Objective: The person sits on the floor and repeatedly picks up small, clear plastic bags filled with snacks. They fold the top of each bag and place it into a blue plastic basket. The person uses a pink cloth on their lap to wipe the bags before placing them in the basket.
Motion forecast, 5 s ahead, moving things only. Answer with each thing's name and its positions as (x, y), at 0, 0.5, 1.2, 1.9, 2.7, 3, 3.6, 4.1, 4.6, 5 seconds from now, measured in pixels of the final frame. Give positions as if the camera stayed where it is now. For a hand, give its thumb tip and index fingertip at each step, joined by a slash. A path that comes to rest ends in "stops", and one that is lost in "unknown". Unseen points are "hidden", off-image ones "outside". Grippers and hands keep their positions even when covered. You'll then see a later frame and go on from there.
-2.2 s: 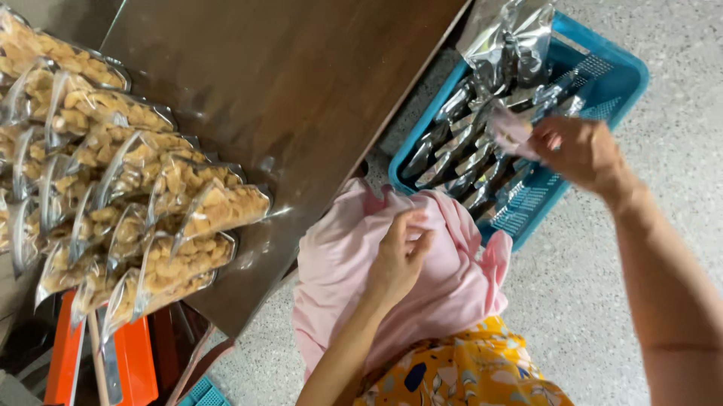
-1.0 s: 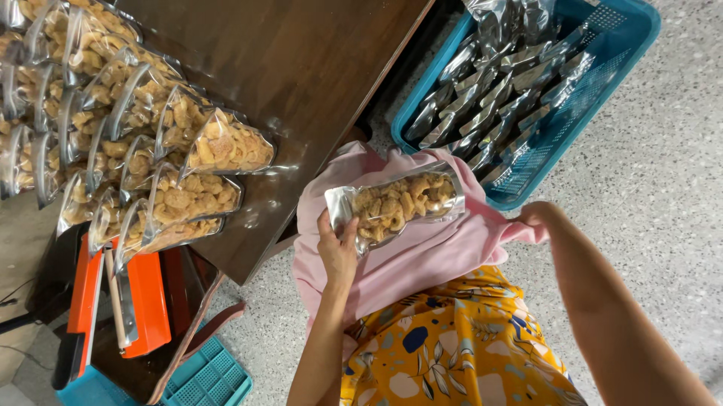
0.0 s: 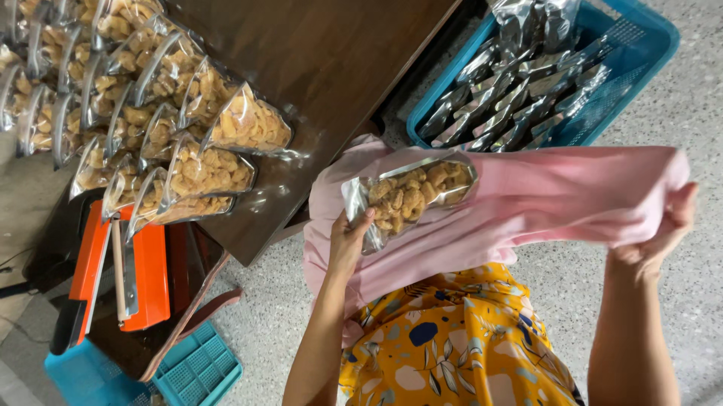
pink cloth: (463, 220) (417, 216) (416, 206) (422, 195) (417, 197) (411, 200) (433, 227) (432, 253) (430, 248) (429, 255)
clear and silver snack pouch: (409, 196) (393, 208) (386, 213) (394, 234) (387, 234) (397, 222) (420, 232) (413, 220) stops
left hand: (372, 211)/(373, 207) (378, 215)/(378, 210) (372, 219)/(373, 218) (383, 242)/(382, 233) (379, 241)/(377, 237) (376, 239)/(378, 232) (442, 193)/(441, 192) (424, 171)/(424, 166) (426, 175)/(430, 169) (435, 175)/(437, 171)
right hand: (704, 197)/(687, 168) (404, 186)/(403, 171) (392, 194)/(397, 179) (435, 234)/(424, 204) (425, 235)/(415, 232) (415, 181)/(410, 180) (507, 213)/(492, 228) (470, 219)/(468, 215) (443, 179)/(441, 172) (469, 206)/(465, 202)

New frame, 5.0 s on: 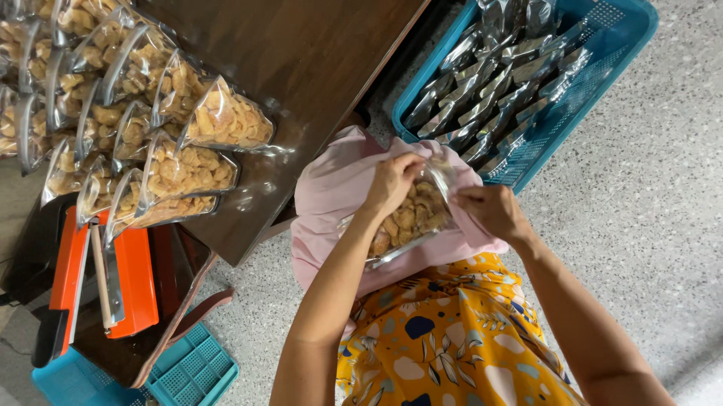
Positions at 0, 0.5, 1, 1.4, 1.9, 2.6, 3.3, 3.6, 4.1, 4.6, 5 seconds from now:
pink cloth: (418, 248) (417, 249) (436, 238) (422, 237) (423, 245) (420, 245) (394, 227) stops
clear and silver snack pouch: (409, 214) (412, 213) (414, 215) (406, 216) (412, 216) (412, 213) (311, 78) outside outside outside outside
clear and silver snack pouch: (497, 18) (497, 18) (497, 18) (497, 18) (497, 18) (497, 18) (497, 18) (497, 18) (497, 18) (497, 18) outside
left hand: (424, 168)/(426, 164) (423, 159)/(419, 157) (451, 169)/(429, 149) (440, 172)/(426, 142) (426, 160)/(430, 150) (432, 161)/(431, 157) (274, 70)/(279, 63) outside outside unknown
right hand: (459, 198)/(455, 194) (484, 219)/(477, 214) (522, 189)/(514, 176) (450, 193)/(453, 179) (440, 172)/(441, 163) (464, 213)/(470, 214) (471, 191)/(458, 174) (451, 183)/(449, 179) (467, 196)/(451, 185) (480, 62)/(493, 48) (466, 23)/outside

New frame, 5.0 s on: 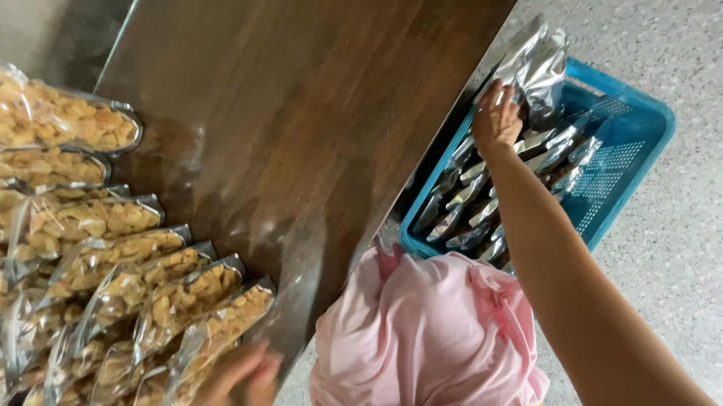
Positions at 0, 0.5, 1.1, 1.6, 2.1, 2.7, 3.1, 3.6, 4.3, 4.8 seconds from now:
pink cloth: (427, 336) (427, 336) (447, 348) (537, 389) (438, 318) (508, 391) (439, 314) (529, 397) (445, 350) (459, 321)
clear and silver snack pouch: (511, 68) (519, 228) (425, 358) (424, 317) (397, 349) (435, 317) (406, 336) (457, 345) (430, 360) outside
left hand: (272, 356)/(264, 338) (519, 346)/(518, 293) outside/(381, 390) (377, 378)/(385, 365) (402, 387)/(407, 380) (401, 389)/(402, 375) (404, 381)/(407, 374) outside outside outside
right hand: (485, 112)/(501, 77) (600, 250)/(587, 237) (526, 258)/(539, 248) outside/(680, 292) outside/(425, 380) (646, 397)/(593, 334) (431, 354)/(436, 346) outside/(675, 316) (453, 318)/(448, 319) outside/(416, 402)

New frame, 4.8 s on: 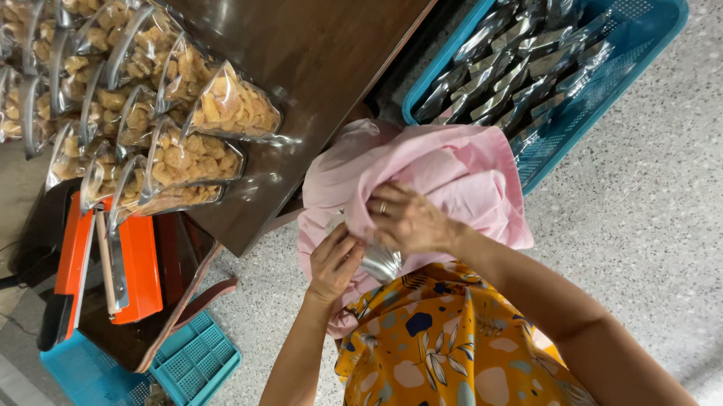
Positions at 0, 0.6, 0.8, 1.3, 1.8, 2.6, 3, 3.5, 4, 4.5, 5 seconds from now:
pink cloth: (424, 186) (419, 196) (441, 196) (416, 244) (419, 243) (448, 226) (448, 228) (419, 232) (417, 242) (419, 245) (409, 252)
clear and silver snack pouch: (378, 254) (384, 249) (415, 229) (417, 208) (410, 203) (414, 200) (416, 200) (393, 208) (411, 204) (412, 208) (408, 211)
left hand: (367, 243)/(361, 241) (390, 248)/(387, 241) (428, 206)/(442, 195) (427, 160)/(426, 155) (421, 153)/(418, 151) (433, 148)/(417, 141) (450, 157)/(418, 133) (440, 164)/(417, 132) (423, 153)/(427, 146) (429, 149)/(428, 149) (436, 166)/(440, 155)
right hand: (374, 227)/(372, 217) (537, 143)/(492, 125) (502, 209)/(482, 199) (447, 171)/(455, 180) (461, 197)/(465, 201) (557, 204)/(528, 185) (515, 179)/(511, 158) (446, 170)/(449, 153) (441, 162)/(444, 155) (446, 174)/(449, 168) (469, 212)/(474, 207)

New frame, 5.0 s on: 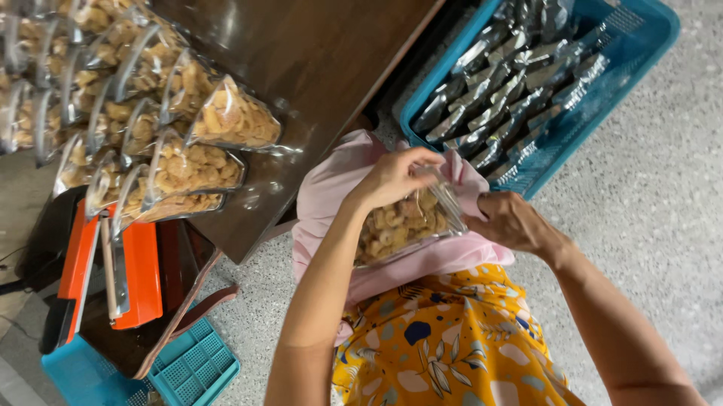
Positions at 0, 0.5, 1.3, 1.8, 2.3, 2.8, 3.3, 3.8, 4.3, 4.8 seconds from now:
pink cloth: (407, 259) (403, 232) (390, 210) (390, 210) (390, 210) (390, 210) (390, 210) (410, 239) (450, 210) (417, 212)
clear and silver snack pouch: (407, 220) (341, 81) outside outside stops
clear and silver snack pouch: (556, 18) (556, 18) (556, 18) outside outside outside (438, 131) (393, 164) (384, 177) (374, 194)
left hand: (433, 177)/(437, 166) (283, 78)/(296, 74) outside unknown
right hand: (466, 222)/(471, 217) (482, 203)/(492, 181) (469, 187)/(467, 182) outside (577, 11)/(584, 4) (517, 99)/(506, 106) (377, 192)/(383, 189) (462, 172)/(476, 179) (673, 167)/(580, 157) (431, 227)/(425, 205)

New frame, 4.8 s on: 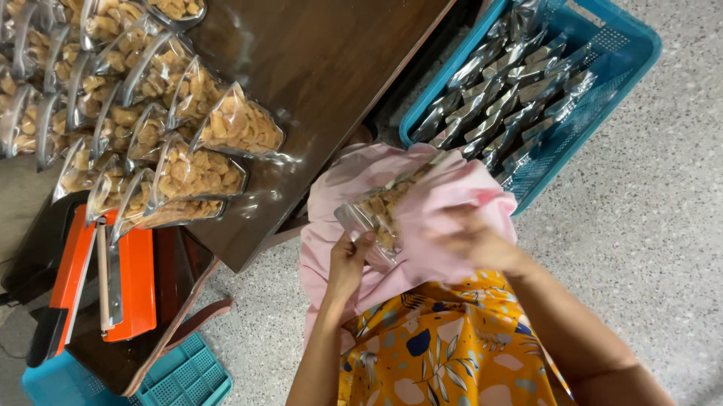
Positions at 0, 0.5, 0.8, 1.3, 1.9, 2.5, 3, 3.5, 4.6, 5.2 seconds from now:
pink cloth: (418, 226) (409, 244) (434, 234) (409, 248) (411, 204) (421, 219) (411, 237) (430, 208) (407, 268) (416, 268)
clear and silver snack pouch: (386, 211) (396, 206) (402, 212) (403, 208) (366, 242) (390, 230) (396, 229) (417, 248) (409, 226) (408, 224)
left hand: (369, 239)/(372, 230) (364, 231)/(368, 228) (370, 234)/(373, 233) (370, 228)/(373, 227) (366, 256)/(363, 255) (366, 247)/(368, 245) (375, 247)/(377, 247) (434, 236)/(433, 226) (425, 180)/(426, 174) (418, 177)/(416, 173)
right hand: (434, 241)/(428, 219) (483, 145)/(466, 139) (446, 242)/(451, 191) (454, 165)/(442, 168) (402, 270)/(395, 247) (456, 220)/(447, 223) (413, 170)/(410, 167) (534, 194)/(502, 168) (449, 202)/(460, 210) (463, 221)/(470, 225)

